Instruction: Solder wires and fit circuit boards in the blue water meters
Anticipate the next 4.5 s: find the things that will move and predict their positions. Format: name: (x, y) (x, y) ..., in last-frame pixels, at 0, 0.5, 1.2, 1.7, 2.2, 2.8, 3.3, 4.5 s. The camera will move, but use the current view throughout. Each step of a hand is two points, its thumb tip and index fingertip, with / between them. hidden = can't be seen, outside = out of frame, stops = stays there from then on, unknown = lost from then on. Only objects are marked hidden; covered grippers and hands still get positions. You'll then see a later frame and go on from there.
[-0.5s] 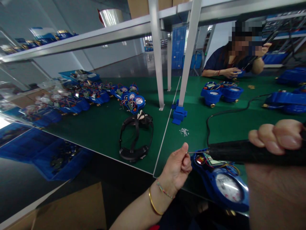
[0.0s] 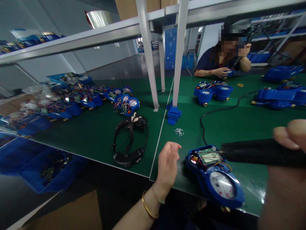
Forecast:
black electric screwdriver: hidden (291, 134) (286, 103) (265, 122) outside (236, 145) (248, 153) (248, 153)
blue water meter: (216, 178) (216, 173) (217, 175) (216, 180) (216, 174) (215, 175) (213, 173) (194, 110)
left hand: (179, 144)/(184, 151) (240, 217)/(221, 169) (235, 212)/(218, 174) (234, 213)/(223, 183) (233, 217)/(217, 173) (212, 178)/(207, 165) (211, 177)/(210, 164) (179, 163)/(178, 155)

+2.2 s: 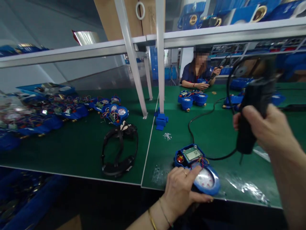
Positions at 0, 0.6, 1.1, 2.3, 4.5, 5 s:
black electric screwdriver: (252, 115) (213, 143) (225, 151) stops
blue water meter: (199, 171) (198, 172) (196, 170) (179, 116) hidden (177, 105)
blue water meter: (116, 115) (116, 115) (116, 115) (116, 115) (119, 122) (129, 107)
left hand: (215, 207)/(199, 169) (195, 174)/(192, 164) (194, 173)/(195, 163) (168, 167)/(167, 158) unknown
right hand: (239, 109)/(241, 114) (206, 143)/(209, 150) (199, 152)/(202, 158) (177, 121)/(185, 112) (120, 121)/(121, 119) (133, 103)/(134, 105)

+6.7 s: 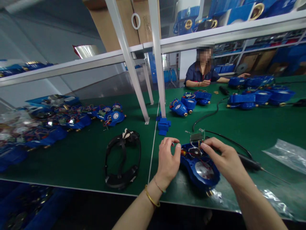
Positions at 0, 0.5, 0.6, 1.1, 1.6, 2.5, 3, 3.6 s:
green circuit board with display: (197, 137) (191, 140) (191, 141) (192, 140) (193, 140) (196, 147) (199, 141) (200, 142)
left hand: (178, 145)/(179, 143) (189, 149)/(181, 138) (189, 150)/(182, 139) (188, 146)/(184, 137) (186, 146)/(183, 135) (194, 142)/(196, 141) (171, 170)/(170, 172) (164, 148)/(161, 146)
right hand: (200, 145)/(200, 150) (199, 146)/(199, 147) (199, 145)/(198, 146) (200, 145)/(196, 144) (200, 145)/(196, 146) (199, 150)/(195, 151) (207, 146)/(204, 147) (206, 147)/(207, 147)

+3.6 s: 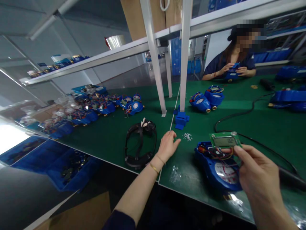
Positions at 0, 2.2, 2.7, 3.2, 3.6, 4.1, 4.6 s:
green circuit board with display: (224, 141) hidden (221, 140) (218, 138) (217, 139) (218, 138) (219, 136)
small blue plastic board holder: (180, 124) (174, 139) (193, 136) (193, 133) (206, 135) (209, 132) (208, 131)
left hand: (179, 141)/(176, 139) (167, 141)/(170, 142) (185, 135)/(185, 133) (197, 140)/(185, 127) (208, 139)/(207, 132) (207, 137)/(202, 124) (207, 134)/(200, 121)

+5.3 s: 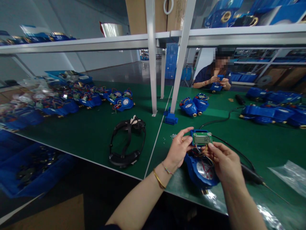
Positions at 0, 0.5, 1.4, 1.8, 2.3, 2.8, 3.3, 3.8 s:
green circuit board with display: (202, 139) (201, 138) (201, 140) (202, 141) (210, 141) (207, 149) (202, 149) (201, 149)
small blue plastic board holder: (198, 135) (198, 135) (201, 137) (202, 137) (208, 139) (205, 145) (201, 145) (199, 145)
left hand: (196, 138)/(194, 128) (201, 143)/(192, 128) (199, 146)/(196, 129) (200, 146)/(199, 130) (196, 160)/(186, 138) (195, 158)/(186, 144) (204, 165)/(204, 152) (210, 167)/(204, 151)
right hand: (207, 145)/(209, 144) (208, 145)/(213, 153) (203, 146)/(205, 146) (202, 146)/(204, 145) (213, 143)/(211, 145) (213, 147)/(211, 152) (210, 147)/(209, 151) (208, 148)/(207, 145)

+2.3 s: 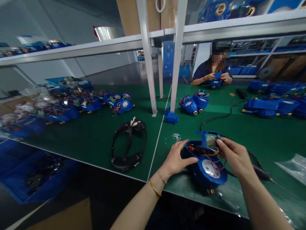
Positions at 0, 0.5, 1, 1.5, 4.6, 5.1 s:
green circuit board with display: (212, 139) (210, 147) (205, 147) (203, 148) hidden (201, 146)
small blue plastic board holder: (209, 137) (208, 143) (203, 143) (202, 143) hidden (200, 143)
left hand: (199, 160)/(188, 137) (197, 157)/(188, 143) (207, 164)/(206, 151) (213, 166)/(207, 149) (176, 144)/(179, 151) (191, 153)/(182, 150)
right hand: (215, 141)/(213, 143) (215, 145)/(214, 150) (212, 145)/(211, 149) (211, 146)/(210, 143) unknown

